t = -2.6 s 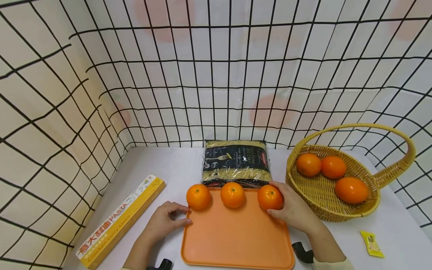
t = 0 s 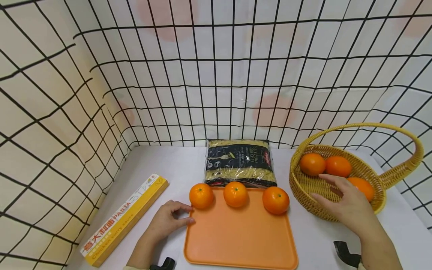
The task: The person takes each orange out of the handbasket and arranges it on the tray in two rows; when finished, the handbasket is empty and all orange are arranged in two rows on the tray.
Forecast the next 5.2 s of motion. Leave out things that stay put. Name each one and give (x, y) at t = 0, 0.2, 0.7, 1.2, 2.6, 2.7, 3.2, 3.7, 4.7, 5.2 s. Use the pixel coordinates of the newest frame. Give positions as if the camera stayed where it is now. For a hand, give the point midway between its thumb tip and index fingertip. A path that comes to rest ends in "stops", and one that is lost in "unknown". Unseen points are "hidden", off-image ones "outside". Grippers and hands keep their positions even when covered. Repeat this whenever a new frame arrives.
orange: (361, 188) (361, 188) (356, 189) (356, 190) (353, 190) (352, 190) (347, 191) (347, 187) (339, 184) (333, 186)
right hand: (317, 184) (331, 185) (352, 185) (352, 190) (348, 191) (347, 191) (346, 192) (345, 186) (337, 181) (329, 181)

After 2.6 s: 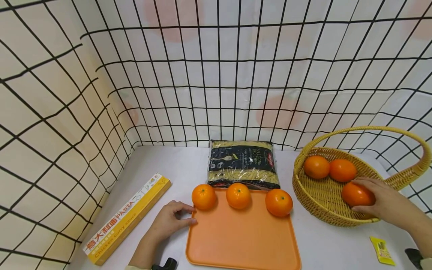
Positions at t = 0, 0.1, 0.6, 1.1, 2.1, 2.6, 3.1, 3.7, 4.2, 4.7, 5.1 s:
orange: (358, 194) (358, 194) (352, 195) (352, 191) (344, 187) (338, 189) (326, 191) (307, 195) (291, 200) (280, 204) (269, 208)
right hand: (353, 195) (352, 195) (351, 195) (350, 190) (341, 184) (334, 184) (323, 185) (304, 191) (287, 197) (276, 200) (266, 204)

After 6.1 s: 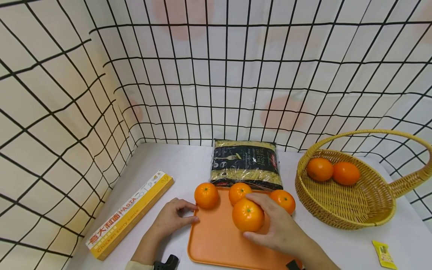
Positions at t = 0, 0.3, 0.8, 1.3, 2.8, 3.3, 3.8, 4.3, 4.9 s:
orange: (248, 215) (240, 219) (226, 228) (212, 237) (200, 245) stops
right hand: (247, 214) (239, 218) (223, 227) (210, 236) (198, 244) (198, 244) (200, 238) (219, 215) (250, 194)

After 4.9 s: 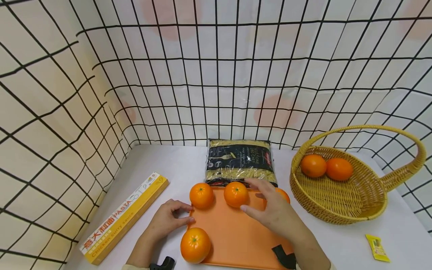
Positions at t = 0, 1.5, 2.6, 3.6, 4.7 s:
right hand: (244, 193) (318, 170) (311, 163) stops

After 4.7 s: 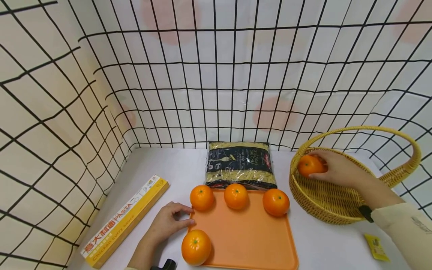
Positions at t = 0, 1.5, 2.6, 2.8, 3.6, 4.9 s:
orange: (311, 167) (305, 176) (281, 186) (278, 188) (264, 198) (242, 224)
right hand: (309, 165) (308, 174) (286, 184) (283, 186) (267, 196) (245, 220)

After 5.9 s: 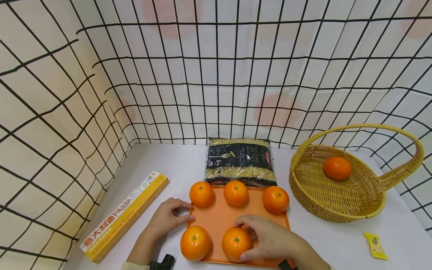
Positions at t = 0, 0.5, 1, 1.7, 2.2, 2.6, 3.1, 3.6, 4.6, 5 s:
right hand: (239, 239) (238, 243) (237, 243) (237, 243) (239, 242) (254, 223) (289, 193) (322, 183) (338, 169) (339, 169)

